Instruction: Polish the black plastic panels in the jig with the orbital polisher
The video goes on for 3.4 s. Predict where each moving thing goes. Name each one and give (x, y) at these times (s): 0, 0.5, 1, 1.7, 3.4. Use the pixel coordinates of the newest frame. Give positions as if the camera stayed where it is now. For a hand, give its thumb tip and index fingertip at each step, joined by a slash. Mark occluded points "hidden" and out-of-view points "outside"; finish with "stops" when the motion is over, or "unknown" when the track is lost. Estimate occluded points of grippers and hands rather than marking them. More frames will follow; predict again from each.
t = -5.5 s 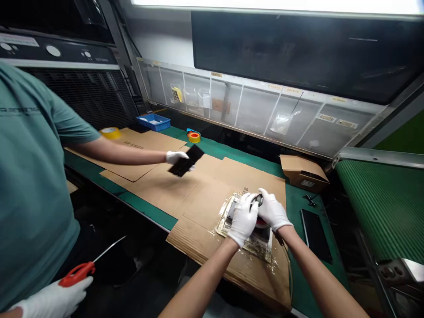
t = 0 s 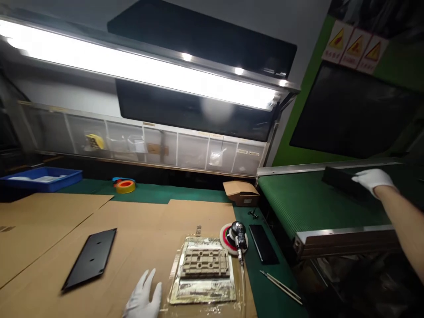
black plastic panel: hidden (211, 280) outside outside (189, 310)
slim cream-edged utility knife: (282, 286) (282, 286) (282, 286) hidden (304, 299)
left hand: (161, 285)/(156, 274) (208, 305)/(198, 251) outside outside (194, 288)/(190, 270)

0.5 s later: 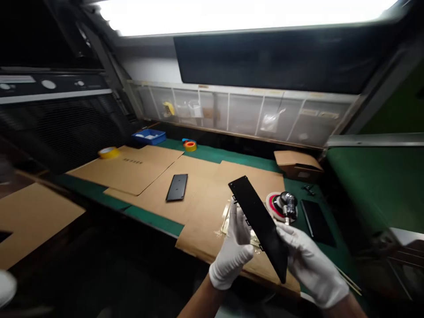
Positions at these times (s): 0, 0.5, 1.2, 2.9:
black plastic panel: (260, 225) (247, 294) outside (237, 236)
slim cream-edged utility knife: (348, 280) (348, 280) hidden (363, 283)
left hand: (257, 242)/(247, 200) (236, 281)/(265, 265) (255, 313)/(252, 307) (241, 224)/(238, 212)
right hand: (274, 228)/(262, 222) (339, 276)/(338, 267) unknown

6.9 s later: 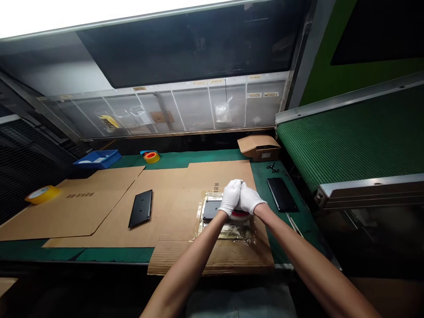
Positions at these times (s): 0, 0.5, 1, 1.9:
orbital polisher with red pad: (240, 203) (238, 208) (216, 212) (218, 213)
left hand: (239, 184)/(245, 186) (239, 188)/(245, 189) (216, 188)/(222, 188) (217, 196)/(224, 193)

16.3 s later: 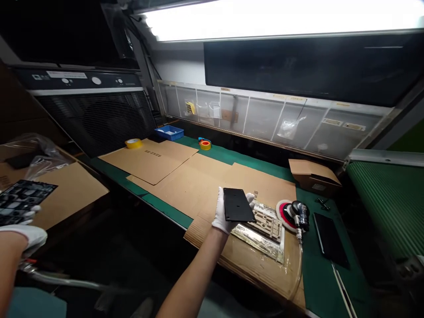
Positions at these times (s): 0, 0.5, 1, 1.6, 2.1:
black plastic panel: (238, 205) (188, 193) (179, 192) stops
black plastic panel: outside outside outside (248, 251) outside
left hand: (225, 184)/(246, 194) (191, 181)/(189, 185) unknown

